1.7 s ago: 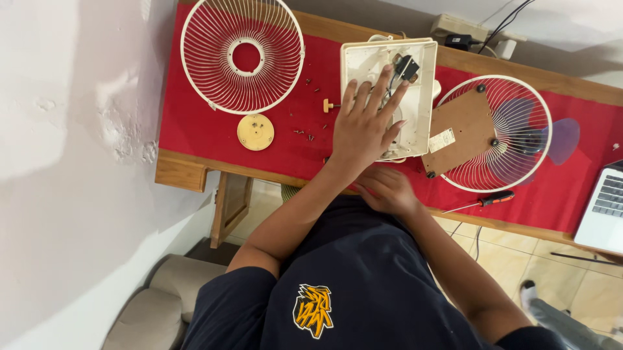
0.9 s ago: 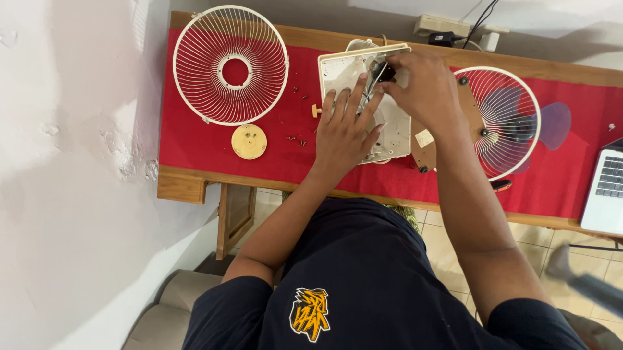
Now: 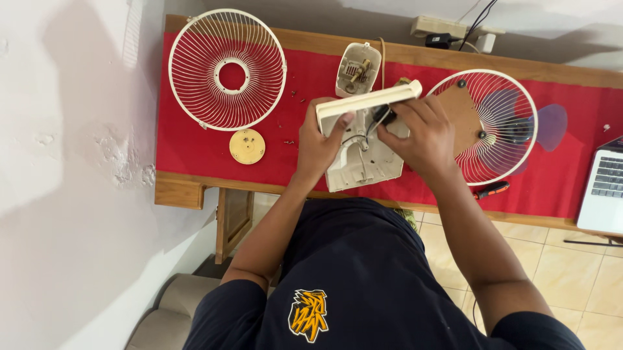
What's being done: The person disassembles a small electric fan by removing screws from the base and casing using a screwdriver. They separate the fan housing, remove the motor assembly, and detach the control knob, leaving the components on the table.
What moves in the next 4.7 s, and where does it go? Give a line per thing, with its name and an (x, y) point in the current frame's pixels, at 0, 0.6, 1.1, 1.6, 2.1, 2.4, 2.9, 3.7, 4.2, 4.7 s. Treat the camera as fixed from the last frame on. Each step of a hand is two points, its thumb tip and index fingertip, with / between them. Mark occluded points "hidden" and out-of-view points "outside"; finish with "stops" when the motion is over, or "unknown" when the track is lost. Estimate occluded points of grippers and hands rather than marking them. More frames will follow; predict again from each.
white fan base with stand: (366, 136) (359, 168) (366, 159) (348, 150) (362, 143) (351, 121) (309, 111) (305, 111) (314, 120) (335, 123)
fan motor assembly: (401, 86) (401, 86) (401, 86) (401, 86) (401, 86) (401, 86) (401, 86) (386, 102) (416, 96) (456, 84)
yellow control knob: hidden (374, 161) (388, 150) (373, 149) hidden hidden hidden hidden (314, 126) (318, 130)
left hand: (350, 116)/(338, 105) (345, 172)/(335, 162) (345, 154)/(349, 140) (353, 150)/(362, 139) (344, 128)/(353, 103) (331, 89)/(307, 46) (349, 155)/(313, 98) (334, 135)/(314, 107) (320, 133)/(302, 108) (315, 138)/(303, 111)
right hand: (383, 123)/(392, 105) (386, 151)/(379, 156) (392, 145)/(379, 149) (380, 149)/(371, 145) (428, 126)/(375, 131) (419, 118)/(369, 101) (360, 137)/(328, 119) (381, 124)/(394, 84) (408, 124)/(430, 77) (437, 106)/(474, 69)

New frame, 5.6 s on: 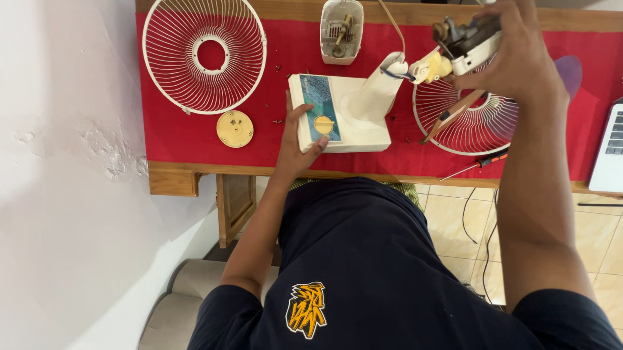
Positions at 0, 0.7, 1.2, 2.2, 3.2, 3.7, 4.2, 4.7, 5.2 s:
white fan base with stand: (343, 112) (354, 117) (357, 119) (354, 117) (354, 116) (352, 115) (357, 116) stops
fan motor assembly: (465, 47) (436, 57) (433, 79) stops
yellow control knob: (324, 124) (343, 134) (351, 139) (354, 138) (353, 137) (351, 138) (354, 140) stops
left hand: (328, 138)/(310, 104) (358, 155)/(328, 121) (363, 160)/(335, 124) (363, 165)/(338, 122) (363, 163)/(339, 122) (362, 164)/(338, 123) (361, 169)/(339, 124) stops
right hand: (461, 79)/(488, 25) (440, 87)/(449, 43) (448, 42)/(462, 21) (365, 138)/(360, 135) (355, 146)/(358, 133) (355, 141)/(356, 136) (358, 142)/(357, 141) (356, 142)/(369, 152) (356, 141)/(365, 145)

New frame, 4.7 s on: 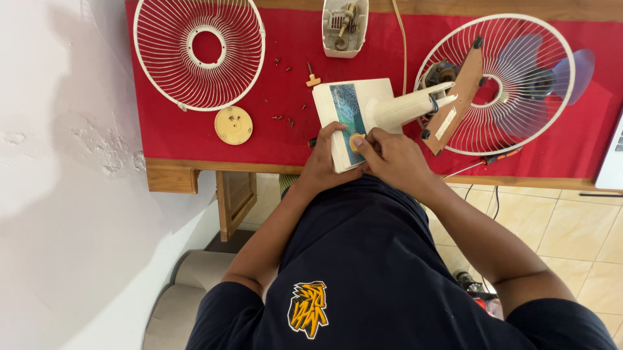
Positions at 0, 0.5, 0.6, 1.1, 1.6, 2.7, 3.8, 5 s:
yellow control knob: (356, 142) (356, 141) (356, 139) (357, 144) (355, 142) (373, 144) (386, 61) (391, 66)
left hand: (363, 170)/(342, 126) (362, 170)/(342, 124) (362, 170)/(342, 124) (363, 170)/(342, 125) (362, 169)/(341, 124) (357, 158)/(332, 116) (356, 164)/(335, 119) (293, 124)/(325, 85)
right hand: (357, 141)/(371, 151) (358, 141)/(367, 144) (357, 136)/(367, 144) (359, 146)/(366, 142) (361, 151)/(358, 143) (375, 141)/(383, 138) (389, 57)/(383, 52) (414, 123)/(419, 94)

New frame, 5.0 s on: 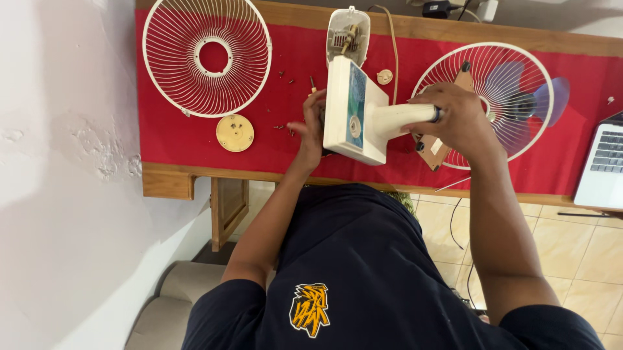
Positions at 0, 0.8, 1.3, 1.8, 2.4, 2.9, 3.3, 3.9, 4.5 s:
white fan base with stand: (362, 115) (358, 117) (351, 117) (362, 118) (344, 108) (356, 110) (363, 114) (365, 116) (373, 114)
brown base cover plate: (443, 131) (443, 131) (449, 115) (462, 107) (485, 114) (512, 84) (504, 90) (517, 88) (517, 88)
left hand: (295, 124)/(326, 91) (336, 126)/(328, 94) (337, 131)/(319, 100) (349, 128)/(322, 103) (328, 106)/(311, 99) (338, 107)/(319, 94) (347, 114)/(327, 93) (356, 127)/(322, 90) (355, 131)/(334, 100)
right hand: (408, 129)/(413, 103) (401, 128)/(404, 91) (412, 130)/(439, 89) (430, 131)/(445, 96) (482, 129)/(494, 82) (544, 103)/(573, 72) (534, 103)/(548, 81) (378, 124)/(400, 99) (394, 130)/(410, 105)

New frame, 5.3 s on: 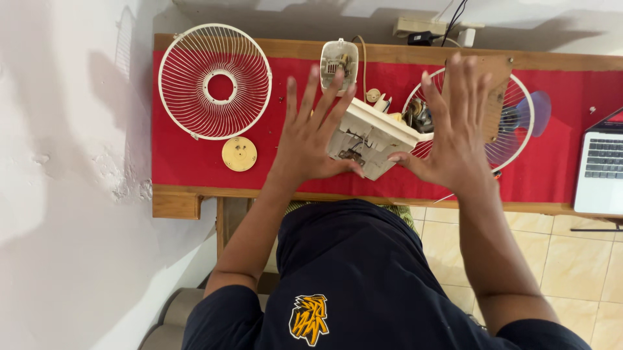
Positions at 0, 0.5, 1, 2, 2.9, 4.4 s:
left hand: (368, 174)/(350, 85) (368, 121)/(372, 17) (364, 120)/(365, 19) unknown
right hand: (388, 152)/(429, 76) (374, 124)/(403, 21) stops

